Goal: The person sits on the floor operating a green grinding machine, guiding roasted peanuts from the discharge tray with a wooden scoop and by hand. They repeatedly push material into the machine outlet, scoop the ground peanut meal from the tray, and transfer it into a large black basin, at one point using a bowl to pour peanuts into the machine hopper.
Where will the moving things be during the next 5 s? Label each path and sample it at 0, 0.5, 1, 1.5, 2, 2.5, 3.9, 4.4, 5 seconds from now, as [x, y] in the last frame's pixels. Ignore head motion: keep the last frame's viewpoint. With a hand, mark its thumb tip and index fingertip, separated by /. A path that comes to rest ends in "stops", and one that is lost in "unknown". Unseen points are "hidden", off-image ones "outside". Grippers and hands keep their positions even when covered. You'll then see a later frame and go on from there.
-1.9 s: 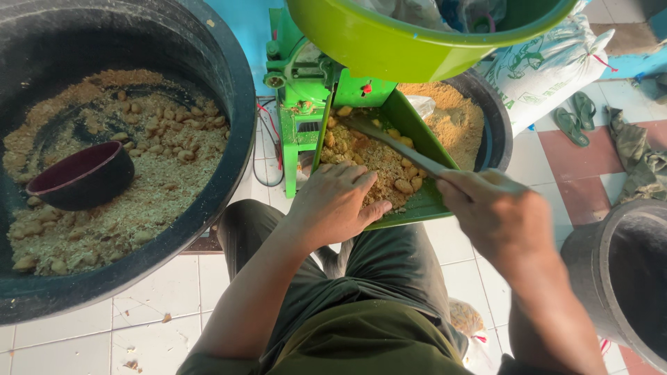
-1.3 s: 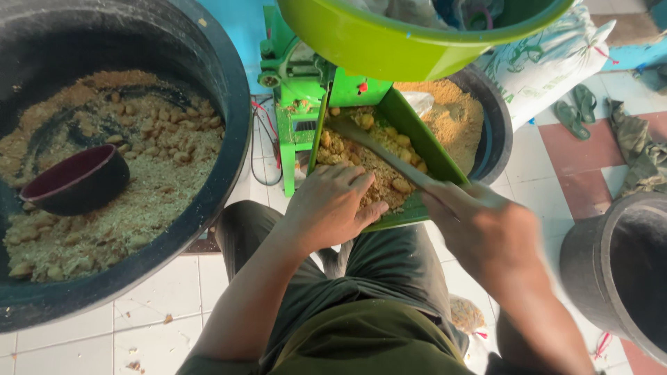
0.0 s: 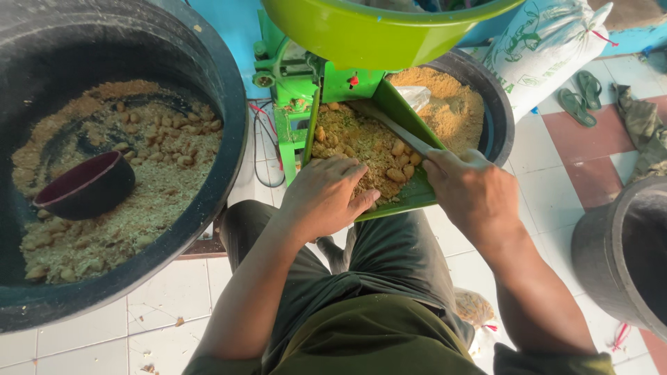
long wooden spatula: [409, 139] [407, 139] [496, 145] [482, 146] [462, 168] [411, 150] [441, 166] [388, 136] [393, 141]
left hand: [377, 196]/[363, 167] [374, 195]/[362, 169] [375, 194]/[358, 174] [380, 151]/[367, 145] [371, 182]/[356, 178] [359, 194]/[356, 172] [356, 183]/[344, 169] stops
right hand: [430, 162]/[437, 155] [425, 162]/[433, 159] [560, 170]/[563, 160] [561, 194]/[561, 189] [543, 215]/[544, 204] [446, 182]/[447, 169] [479, 210]/[477, 193] [396, 163]/[398, 149] [419, 171]/[421, 161]

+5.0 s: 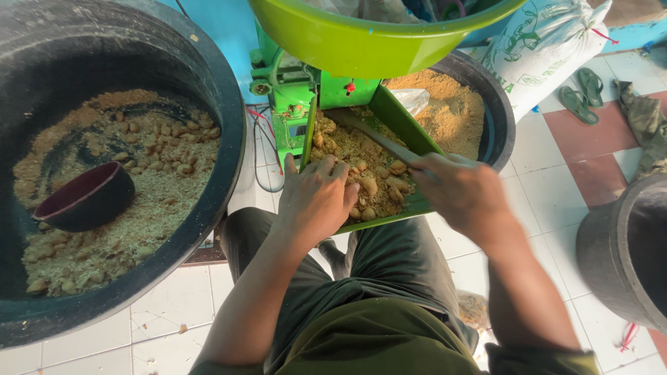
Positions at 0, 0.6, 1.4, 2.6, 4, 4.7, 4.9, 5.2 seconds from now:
long wooden spatula: [392, 147] [392, 159] [384, 151] [389, 137] [383, 169] [382, 164] [381, 162] [388, 170]
right hand: [419, 176]/[420, 166] [440, 183]/[436, 170] [403, 177]/[408, 169] [402, 164]/[408, 157] [403, 203]/[405, 185] [406, 200]/[408, 184] stops

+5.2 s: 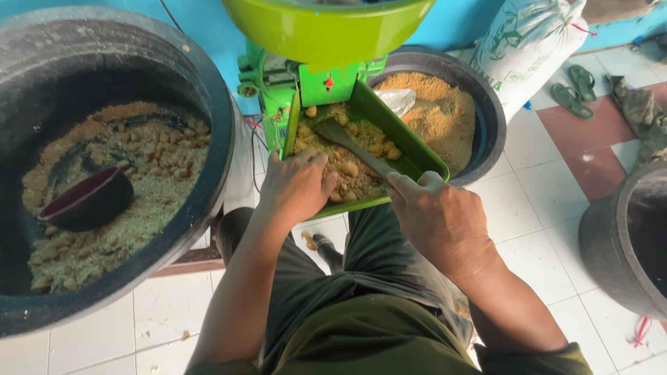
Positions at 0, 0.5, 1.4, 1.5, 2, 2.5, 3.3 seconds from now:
long wooden spatula: [369, 159] [357, 147] [358, 158] [355, 147] [396, 157] [392, 146] [371, 153]
right hand: [390, 186]/[390, 171] [378, 174]/[380, 160] [378, 184]/[382, 172] [373, 177]/[377, 165] [441, 193]/[440, 178] [416, 172]/[418, 162] [403, 176]/[406, 167]

